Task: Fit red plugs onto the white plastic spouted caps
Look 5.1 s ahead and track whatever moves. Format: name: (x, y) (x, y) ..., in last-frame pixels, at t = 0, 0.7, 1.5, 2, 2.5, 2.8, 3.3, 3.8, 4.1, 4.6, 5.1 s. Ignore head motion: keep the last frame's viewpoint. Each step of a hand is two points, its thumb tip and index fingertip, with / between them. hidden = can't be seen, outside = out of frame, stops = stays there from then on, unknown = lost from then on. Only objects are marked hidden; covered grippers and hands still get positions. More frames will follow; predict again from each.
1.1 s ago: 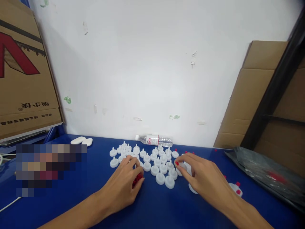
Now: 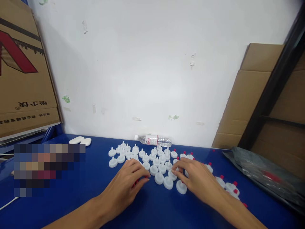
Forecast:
white spouted cap: (173, 174) (166, 186) (162, 187) (161, 189) (158, 197) (168, 181) (176, 169) (171, 173) stops
small red plug: hidden hidden hidden (152, 184) (157, 178) (159, 174) (171, 166) hidden hidden hidden hidden
left hand: (147, 178)/(152, 180) (151, 186)/(155, 188) (153, 192)/(159, 193) (151, 187)/(155, 188) (147, 192)/(151, 205) (147, 181)/(151, 182) (140, 181)/(138, 186) (138, 184)/(137, 188) (143, 179)/(143, 185) (147, 183)/(157, 181) (150, 188)/(163, 191)
right hand: (175, 169)/(175, 173) (163, 189)/(159, 186) (161, 193)/(154, 187) (160, 199)/(154, 182) (165, 196)/(147, 193) (167, 177)/(160, 171) (172, 167)/(171, 168) (170, 168)/(169, 166) (169, 179)/(169, 179) (167, 183)/(159, 180) (164, 186)/(156, 178)

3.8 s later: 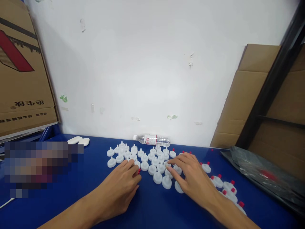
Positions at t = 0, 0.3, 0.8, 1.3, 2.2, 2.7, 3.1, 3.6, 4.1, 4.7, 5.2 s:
white spouted cap: (167, 183) (167, 182) (164, 180) (161, 182) (159, 191) (158, 196) (171, 173) (167, 183) stops
white spouted cap: (166, 165) (166, 165) (166, 165) (166, 165) (166, 165) (166, 165) (167, 166) (167, 167) (167, 168) (161, 185) (159, 188)
small red plug: hidden hidden hidden hidden (151, 188) (150, 191) (166, 172) (169, 175) hidden hidden hidden
left hand: (136, 184)/(135, 188) (141, 179)/(141, 185) (145, 182)/(155, 180) (148, 188)/(161, 191) (147, 187)/(152, 194) (146, 190)/(151, 199) (139, 174)/(144, 173) (136, 176)/(140, 180) (141, 176)/(145, 181) (145, 180)/(155, 178) (148, 185)/(157, 185)
right hand: (168, 168)/(167, 166) (167, 178)/(167, 178) (165, 182)/(157, 180) (162, 186)/(154, 178) (156, 202)/(154, 182) (154, 202)/(154, 193) (169, 173)/(166, 174) (166, 175)/(167, 172) (165, 175)/(163, 163) (161, 191)/(151, 181) (160, 196)/(150, 178)

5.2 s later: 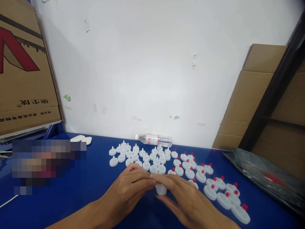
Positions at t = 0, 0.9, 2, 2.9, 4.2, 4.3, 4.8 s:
white spouted cap: (161, 188) (158, 188) (169, 165) stops
white spouted cap: hidden hidden (167, 153) (166, 149) (152, 168) (151, 169) (146, 168)
left hand: (150, 185)/(160, 186) (143, 186)/(150, 199) (140, 175)/(145, 173) (141, 175)/(146, 177) (142, 170)/(148, 171) (142, 170)/(148, 171) (141, 166)/(145, 172)
right hand: (162, 197)/(152, 178) (165, 199)/(145, 187) (173, 166)/(166, 160) (161, 153)/(163, 150) (155, 171)/(141, 160) (154, 171)/(140, 158) (149, 172)/(137, 160)

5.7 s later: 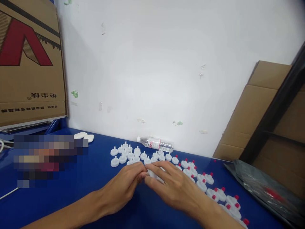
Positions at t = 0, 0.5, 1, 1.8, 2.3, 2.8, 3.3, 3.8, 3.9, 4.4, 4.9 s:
white spouted cap: (152, 174) (175, 151) (169, 159) hidden hidden hidden hidden hidden hidden hidden hidden
white spouted cap: hidden hidden hidden (169, 163) (156, 167) (156, 175) (152, 169) (149, 172) (151, 173) (173, 151) (171, 163)
small red plug: hidden hidden hidden hidden hidden hidden (146, 166) (158, 155) (160, 154) (169, 146) hidden
left hand: (146, 173)/(144, 186) (146, 187)/(144, 186) (144, 182)/(146, 180) (143, 182)/(147, 186) (144, 165)/(151, 165) (149, 171)/(153, 173) (144, 167)/(147, 172) (144, 172)/(148, 180) (145, 171)/(148, 180) (141, 182)/(141, 184) (144, 179)/(145, 183)
right hand: (153, 177)/(145, 178) (171, 150)/(175, 158) (168, 157)/(177, 168) (169, 155)/(172, 166) (155, 171)/(151, 163) (156, 182)/(142, 158) (157, 173)/(144, 157) (158, 179)/(141, 163) (158, 178)/(142, 164) (170, 150)/(170, 153) (169, 155)/(173, 164)

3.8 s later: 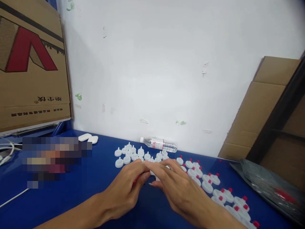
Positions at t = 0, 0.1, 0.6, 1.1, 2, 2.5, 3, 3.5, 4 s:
white spouted cap: (153, 173) (155, 174) (177, 151) (175, 163) hidden hidden hidden hidden hidden
white spouted cap: (164, 184) (164, 184) (164, 184) (164, 184) (164, 184) (164, 184) (160, 194) (158, 185) (160, 182)
small red plug: (162, 156) (164, 154) (173, 146) hidden hidden hidden hidden hidden hidden
left hand: (148, 173)/(152, 181) (149, 172)/(152, 180) (146, 183)/(145, 185) (148, 179)/(150, 184) (151, 183)/(154, 187) (150, 182)/(153, 185) (152, 178)/(158, 182) (154, 182)/(160, 185) (154, 182)/(159, 186)
right hand: (162, 180)/(146, 163) (162, 178)/(147, 165) (174, 150)/(173, 153) (173, 156)/(177, 165) (173, 156)/(178, 167) (166, 176)/(166, 172) (159, 201)/(158, 187) (159, 191)/(160, 184) (158, 186)/(160, 184)

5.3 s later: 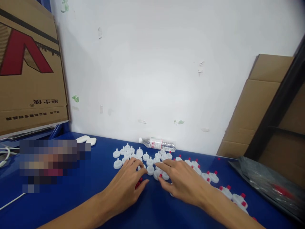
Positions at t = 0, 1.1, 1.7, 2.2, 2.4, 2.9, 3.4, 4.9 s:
white spouted cap: (165, 175) (164, 182) (169, 204) stops
white spouted cap: hidden hidden (166, 164) (166, 162) (165, 166) (160, 176) (158, 174) (161, 167)
small red plug: (161, 176) hidden (171, 198) stops
left hand: (146, 178)/(149, 176) (141, 177)/(144, 182) (148, 177)/(151, 180) (151, 178)/(152, 181) (151, 178)/(153, 181) (152, 180)/(159, 184) (154, 175)/(155, 179) (147, 178)/(152, 173)
right hand: (162, 177)/(155, 169) (156, 186)/(158, 186) (169, 168)/(169, 169) (171, 161)/(170, 163) (168, 169)/(164, 170) (160, 178)/(156, 178) (156, 174)/(154, 176) (160, 169)/(158, 170)

